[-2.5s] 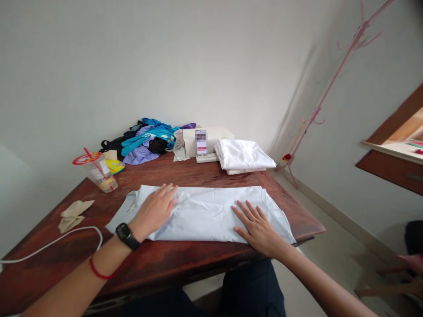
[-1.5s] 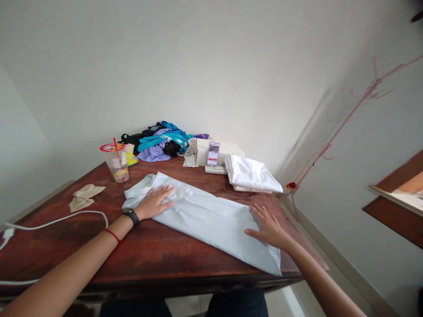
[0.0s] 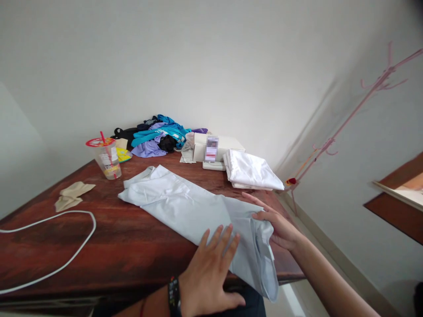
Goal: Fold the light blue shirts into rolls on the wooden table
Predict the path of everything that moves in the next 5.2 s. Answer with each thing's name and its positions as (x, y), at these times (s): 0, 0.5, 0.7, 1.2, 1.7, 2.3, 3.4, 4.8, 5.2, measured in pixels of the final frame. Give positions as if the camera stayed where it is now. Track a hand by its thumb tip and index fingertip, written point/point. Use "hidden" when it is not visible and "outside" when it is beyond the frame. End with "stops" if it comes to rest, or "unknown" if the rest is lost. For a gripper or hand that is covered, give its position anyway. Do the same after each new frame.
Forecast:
light blue collared shirt: (202, 214) (196, 215) (190, 214) (189, 222) (184, 222) (185, 220) (185, 235) (182, 227) (183, 236)
left hand: (241, 295)/(239, 234) (245, 264)/(246, 234) (238, 257)/(238, 235) (204, 253)/(213, 250) (184, 246)/(187, 238) (197, 292)/(220, 259) (154, 275)/(157, 268) (153, 246)/(169, 229) (149, 252)/(161, 242)
right hand: (252, 217)/(244, 194) (246, 208)/(242, 198) (245, 202)/(238, 201) (232, 218)/(228, 213) (216, 207)/(217, 212) (218, 211)/(219, 204) (222, 232)/(222, 240) (225, 244)/(207, 217) (214, 244)/(208, 231)

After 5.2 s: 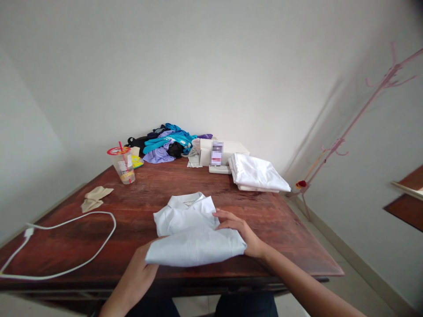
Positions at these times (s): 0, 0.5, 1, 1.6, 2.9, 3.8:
light blue collared shirt: (194, 234) (186, 237) (186, 242) (193, 239) (185, 241) (195, 240)
left hand: (164, 247)/(174, 240) (159, 238)/(156, 237) (162, 236)/(157, 223) (189, 232)/(186, 213) (184, 242)/(191, 223) (186, 239)/(191, 221)
right hand: (222, 241)/(216, 230) (212, 223)/(213, 220) (207, 219)/(210, 221) (203, 211)/(203, 202) (181, 246)/(179, 217) (213, 224)/(212, 210)

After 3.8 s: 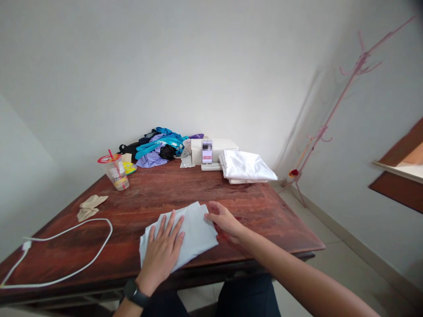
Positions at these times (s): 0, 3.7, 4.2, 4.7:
light blue collared shirt: (188, 234) (245, 162) stops
right hand: (204, 217)/(203, 205) (217, 193)/(213, 193) stops

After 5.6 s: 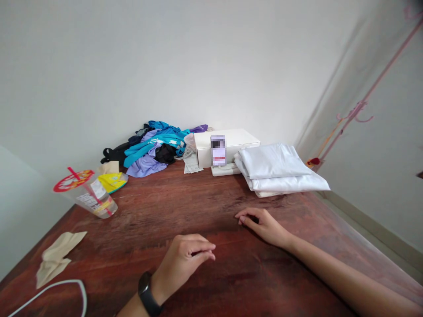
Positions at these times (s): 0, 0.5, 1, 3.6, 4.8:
light blue collared shirt: (277, 166) (277, 166) (277, 166) (206, 220) (199, 253)
left hand: (214, 254)/(218, 254) (199, 237)/(211, 233) (204, 236)/(208, 235) (148, 226)/(176, 215) (152, 197)/(177, 205)
right hand: (241, 216)/(237, 219) (239, 224)/(234, 226) (235, 222)/(231, 224) (242, 195)/(227, 201) (224, 240)/(217, 216)

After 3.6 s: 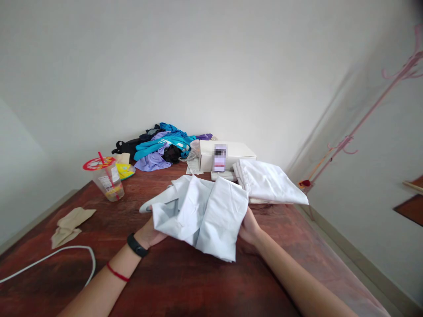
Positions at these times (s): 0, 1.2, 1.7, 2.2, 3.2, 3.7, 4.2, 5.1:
light blue collared shirt: (202, 214) (193, 241) (192, 237) (196, 246) (205, 265) (206, 266) (203, 266) (190, 260)
left hand: (160, 204)/(181, 202) (163, 186)/(181, 196) (156, 185)/(163, 199) unknown
right hand: (235, 196)/(222, 199) (216, 228)/(212, 210) (221, 231)/(223, 226) (232, 215)/(227, 229) (221, 225)/(217, 229) (215, 232)/(212, 224) (211, 254)/(204, 227) (209, 252)/(207, 249)

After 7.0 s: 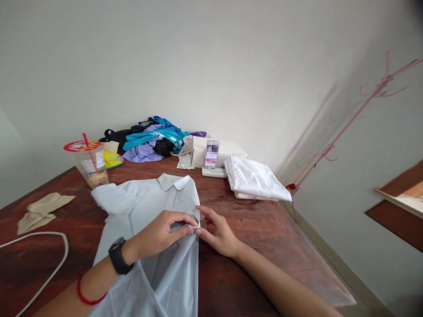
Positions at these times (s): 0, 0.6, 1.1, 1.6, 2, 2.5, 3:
light blue collared shirt: (157, 257) (156, 259) (186, 244) (188, 251) stops
left hand: (194, 230)/(197, 228) (189, 224)/(194, 220) outside (186, 212)/(185, 219) (160, 209)/(154, 194) (149, 208)/(152, 202) (149, 208)/(151, 203)
right hand: (195, 232)/(194, 212) (199, 226)/(200, 226) (232, 191)/(230, 196) (228, 196)/(227, 192) (209, 215)/(211, 206) (221, 213)/(217, 213) (236, 188)/(237, 197)

